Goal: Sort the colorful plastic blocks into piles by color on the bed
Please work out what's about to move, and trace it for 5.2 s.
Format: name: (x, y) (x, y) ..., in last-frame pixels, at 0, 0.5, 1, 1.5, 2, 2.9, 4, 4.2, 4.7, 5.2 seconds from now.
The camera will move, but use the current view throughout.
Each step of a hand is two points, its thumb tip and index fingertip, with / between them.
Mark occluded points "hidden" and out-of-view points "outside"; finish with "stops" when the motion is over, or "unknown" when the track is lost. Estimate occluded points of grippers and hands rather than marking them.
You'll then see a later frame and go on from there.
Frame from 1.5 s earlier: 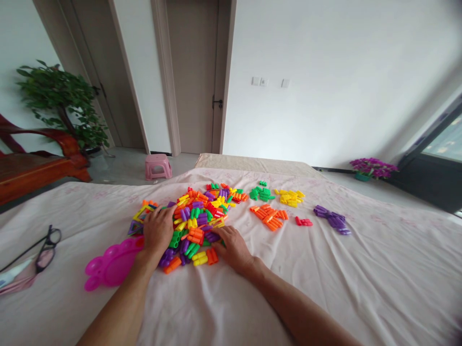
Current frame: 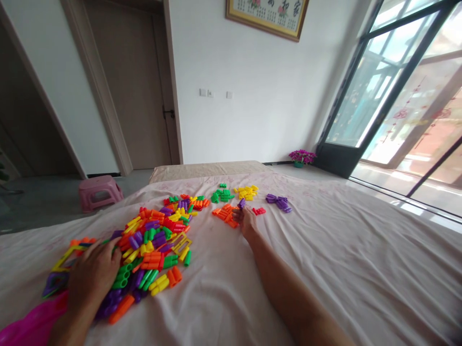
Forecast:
purple plastic block: (252, 202) (265, 200) (271, 198) (271, 198) (271, 198) (271, 198) (271, 198) hidden hidden hidden
red plastic block: hidden hidden hidden hidden hidden (232, 202) (251, 215) stops
green plastic block: hidden hidden hidden hidden hidden hidden hidden (183, 221) (190, 219) (223, 203)

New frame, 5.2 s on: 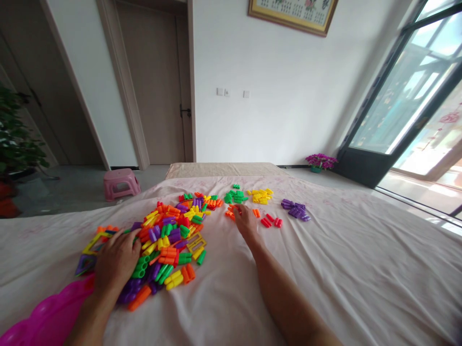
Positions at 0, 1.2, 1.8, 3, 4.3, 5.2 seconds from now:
orange plastic block: hidden (203, 232) (204, 233) (203, 223) (240, 212) (240, 212)
yellow square magnetic tile: (196, 245) (196, 245) (196, 245) (196, 245) (197, 251) (178, 238)
left hand: (137, 239)/(139, 231) (137, 238)/(139, 231) (137, 238)/(139, 230) (166, 233)/(168, 230) (144, 235)/(147, 229) (170, 235)/(173, 232)
right hand: (236, 209)/(233, 207) (203, 237)/(202, 229) (207, 237)/(207, 229) (206, 231)/(205, 218) (198, 257)/(196, 246) (188, 248)/(186, 237)

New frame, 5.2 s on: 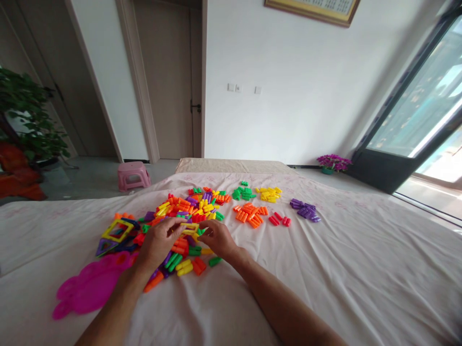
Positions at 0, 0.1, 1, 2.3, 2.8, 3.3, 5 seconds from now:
yellow square magnetic tile: (189, 229) (173, 221) (119, 229) (119, 229) (129, 228) (104, 237) (97, 244)
green plastic block: (200, 229) (200, 230) (229, 209) (241, 196) hidden hidden hidden
stack of colorful magnetic tiles: (114, 239) (114, 239) (114, 239) (114, 239) (126, 236) (106, 242) (99, 242)
left hand: (182, 225)/(185, 223) (166, 219)/(168, 216) (157, 225)/(160, 219) (157, 224)/(161, 218) (116, 227)/(122, 223) (111, 251)/(118, 242) unknown
right hand: (198, 239)/(196, 229) (207, 234)/(201, 227) (228, 212)/(227, 213) (207, 208)/(203, 202) (218, 221)/(215, 214) (214, 223)/(211, 218) (240, 217)/(236, 206)

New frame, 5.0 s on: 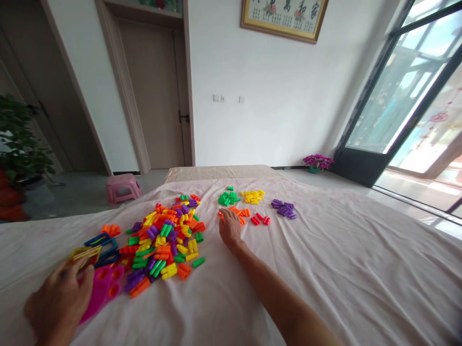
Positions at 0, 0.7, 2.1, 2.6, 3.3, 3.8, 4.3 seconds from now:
red plastic block: (257, 219) (264, 219) (267, 214) stops
right hand: (222, 220)/(219, 210) (268, 214)/(269, 209) (250, 194)/(248, 192) (219, 221)/(216, 215) (258, 217)/(254, 207) (253, 216)/(247, 212) (218, 234)/(215, 226)

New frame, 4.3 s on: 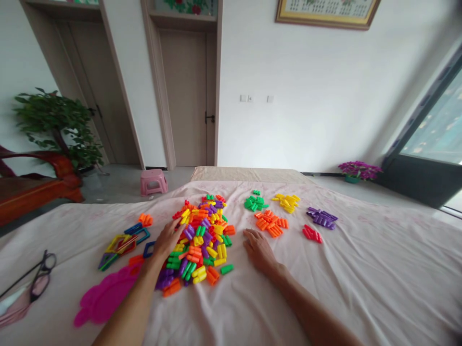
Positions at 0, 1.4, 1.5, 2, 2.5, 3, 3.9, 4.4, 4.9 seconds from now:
yellow plastic block: hidden (245, 238) (245, 238) (245, 238) (246, 240) (252, 235) (291, 213) (292, 208) (292, 208)
green plastic block: hidden hidden hidden hidden (239, 239) (239, 239) (239, 239) (239, 237) (249, 240)
left hand: (183, 224)/(181, 219) (189, 203)/(186, 200) (197, 204)/(194, 201) (198, 216)/(200, 213) (219, 288)/(228, 262) (184, 231)/(185, 226) (178, 237)/(178, 233) (174, 236)/(176, 234) (174, 238)/(175, 235)
right hand: (246, 242)/(242, 233) (252, 239)/(243, 231) (252, 238)/(243, 231) (251, 237)/(244, 232) (249, 246)/(241, 235) (250, 242)/(248, 229) (287, 216)/(285, 209) (243, 248)/(238, 237) (251, 246)/(247, 231)

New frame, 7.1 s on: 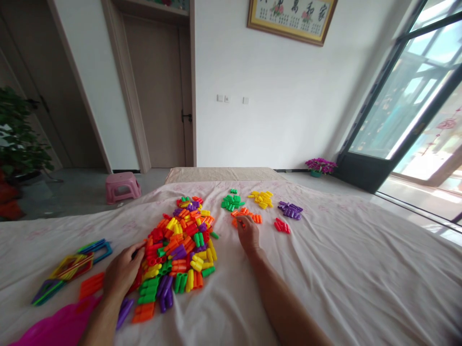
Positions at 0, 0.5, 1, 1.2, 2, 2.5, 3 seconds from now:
small green plastic block: (214, 235) (215, 234) (235, 204) (234, 201) hidden hidden hidden
green plastic block: (199, 239) (199, 239) (199, 239) (199, 239) (200, 238) (235, 205) (233, 205)
right hand: (238, 221)/(234, 218) (217, 234)/(218, 234) (235, 206)/(234, 206) (234, 205)/(232, 202) (201, 243)/(202, 234) (232, 210)/(232, 204) (208, 234)/(207, 235)

